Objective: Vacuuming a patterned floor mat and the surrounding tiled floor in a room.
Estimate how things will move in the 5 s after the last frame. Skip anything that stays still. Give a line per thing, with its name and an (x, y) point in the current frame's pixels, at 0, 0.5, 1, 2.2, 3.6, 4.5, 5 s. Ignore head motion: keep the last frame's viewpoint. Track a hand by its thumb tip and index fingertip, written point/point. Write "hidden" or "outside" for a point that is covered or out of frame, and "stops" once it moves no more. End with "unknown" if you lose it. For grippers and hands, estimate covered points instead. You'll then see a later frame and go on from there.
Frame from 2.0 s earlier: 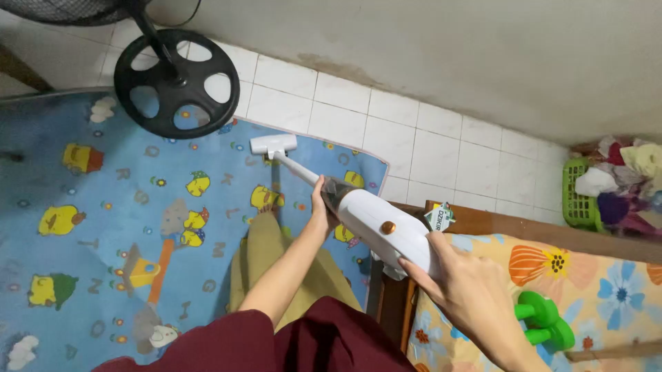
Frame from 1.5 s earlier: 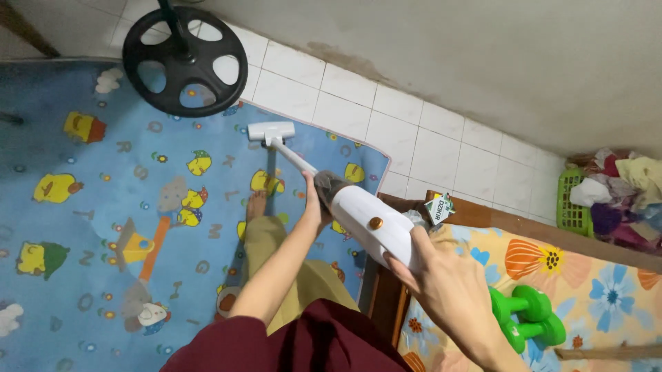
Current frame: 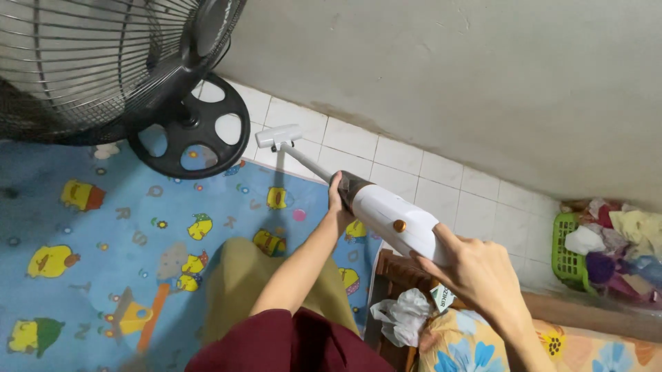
white stick vacuum cleaner: (374, 207) (431, 161) (436, 157) (459, 188) (425, 177) (389, 158) (367, 147)
left hand: (338, 170)/(359, 176) (377, 140)/(406, 149) (391, 137)/(406, 146) (422, 153)/(436, 178) (389, 149)/(403, 165) (369, 138)/(378, 156) (346, 128)/(358, 144)
right hand: (420, 257)/(437, 230) (506, 183)/(510, 152) (514, 177)/(516, 151) (527, 221)/(536, 207) (486, 212)/(479, 199) (437, 181)/(434, 169) (410, 167)/(409, 159)

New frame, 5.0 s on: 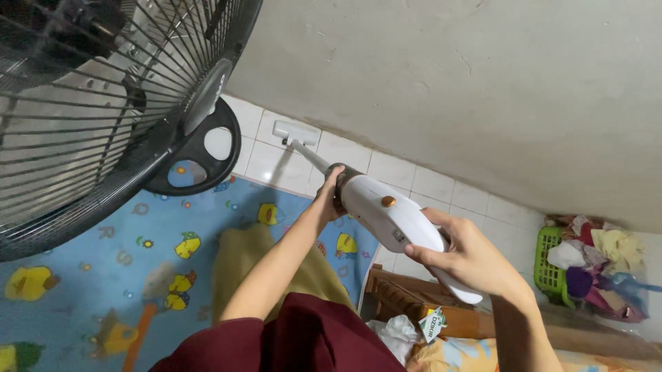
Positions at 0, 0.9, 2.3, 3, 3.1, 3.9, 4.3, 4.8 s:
white stick vacuum cleaner: (362, 197) (325, 166) (388, 174) (482, 201) (494, 210) (537, 257) (540, 253) (538, 280)
left hand: (341, 165)/(352, 178) (295, 134)/(318, 147) (357, 147)/(363, 163) (438, 172)/(438, 188) (447, 182)/(446, 198) (497, 229)/(502, 243) (497, 224)/(503, 237) (496, 254)/(498, 267)
right hand: (407, 252)/(406, 235) (351, 197)/(355, 185) (438, 190)/(430, 187) (563, 229)/(549, 226) (578, 247)/(560, 237) (616, 307)/(606, 293) (628, 307)/(615, 284) (618, 334)/(627, 325)

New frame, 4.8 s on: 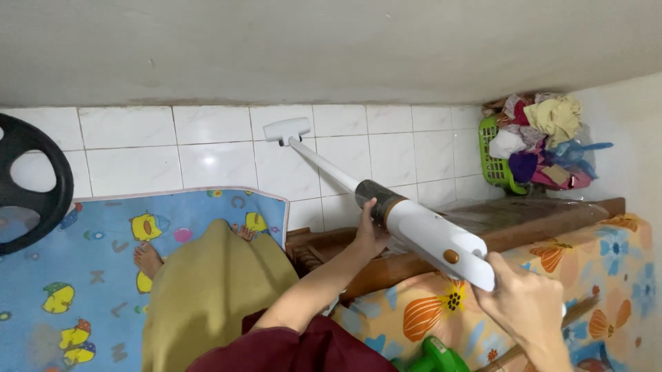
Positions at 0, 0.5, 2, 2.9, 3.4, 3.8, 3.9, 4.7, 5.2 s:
white stick vacuum cleaner: (409, 221) (391, 180) (282, 135) (218, 137) (169, 132) (209, 134) (212, 134) (250, 143) (193, 131)
left hand: (372, 198)/(388, 207) (348, 157)/(369, 170) (243, 129)/(280, 133) (188, 125)/(231, 127) (139, 126)/(189, 122) (182, 121)/(223, 121) (187, 120)/(228, 122) (220, 124)/(254, 123) (167, 115)/(205, 113)
right hand: (479, 274)/(490, 259) (493, 211)/(488, 194) (379, 129)/(358, 108) (292, 116)/(262, 101) (231, 108)/(199, 91) (263, 121)/(226, 93) (268, 119)/(235, 95) (321, 136)/(289, 101) (247, 111)/(220, 91)

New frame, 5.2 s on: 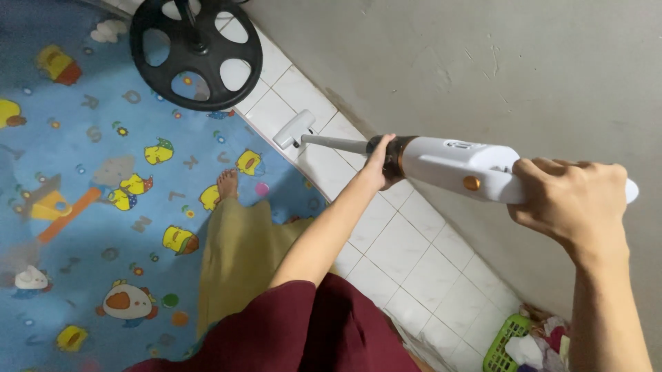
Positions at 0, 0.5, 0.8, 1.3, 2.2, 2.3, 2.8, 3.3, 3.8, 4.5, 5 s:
white stick vacuum cleaner: (422, 160) (390, 130) (420, 164) (427, 173) (402, 124) (403, 130) (395, 113) (388, 109) (382, 98) (416, 128) (406, 128)
left hand: (392, 133)/(404, 149) (363, 105)/(373, 124) (394, 136)/(403, 153) (400, 144)/(409, 164) (382, 101)/(398, 124) (385, 107)/(402, 130) (375, 94)/(393, 118) (370, 93)/(383, 123) (366, 86)/(381, 110) (388, 109)/(406, 128) (374, 104)/(381, 125)
right hand: (523, 192)/(525, 172) (480, 157)/(471, 128) (519, 191)/(513, 169) (528, 206)/(528, 185) (494, 130)/(491, 110) (498, 132)/(494, 114) (483, 100)/(476, 82) (473, 92)/(467, 70) (460, 78)/(453, 53) (515, 142)/(512, 119) (498, 152)/(495, 127)

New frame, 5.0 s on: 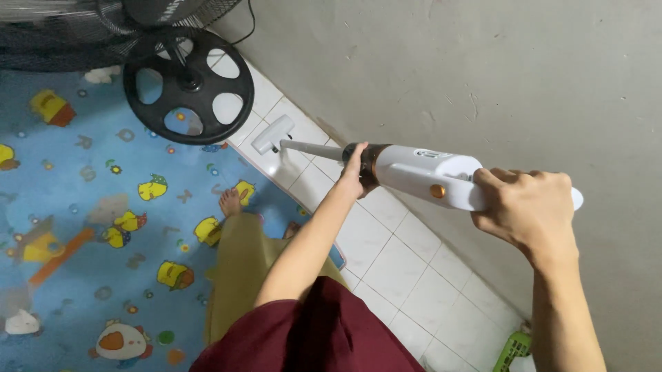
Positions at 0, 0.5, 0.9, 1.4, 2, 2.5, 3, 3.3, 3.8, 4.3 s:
white stick vacuum cleaner: (395, 168) (414, 194) (416, 186) (400, 163) (347, 98) (308, 95) (285, 112) (297, 120) (326, 130) (302, 148)
left hand: (364, 141)/(372, 159) (382, 164)/(391, 177) (380, 159)/(390, 172) (363, 144)/(385, 146) (311, 110)/(338, 102) (280, 109)/(299, 99) (257, 106)/(287, 101) (274, 109)/(299, 109) (295, 117)/(314, 116) (272, 121)/(296, 119)
right hand: (484, 202)/(480, 178) (507, 232)/(495, 203) (519, 216)/(509, 189) (496, 179)/(482, 153) (424, 61)/(397, 58) (345, 67)/(321, 67) (307, 94)/(297, 89) (321, 104)/(302, 94) (364, 114)/(356, 111) (323, 138)/(313, 132)

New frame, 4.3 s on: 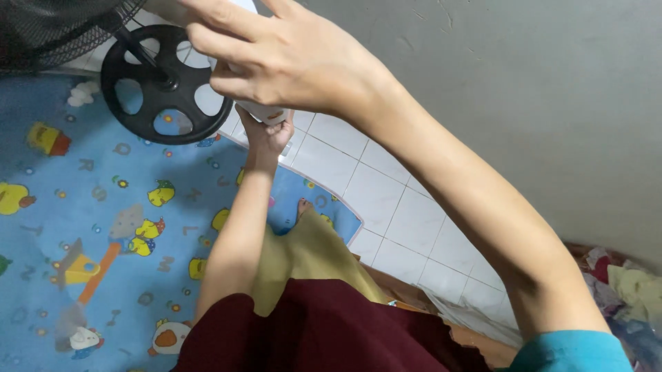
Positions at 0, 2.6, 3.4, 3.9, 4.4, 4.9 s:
white stick vacuum cleaner: (264, 110) hidden hidden (448, 185) (485, 263) (447, 247)
left hand: (235, 94)/(260, 87) (218, 154)/(225, 147) (272, 156)/(269, 140) (381, 190)/(369, 146) (464, 271)/(461, 225) (419, 253)/(429, 216)

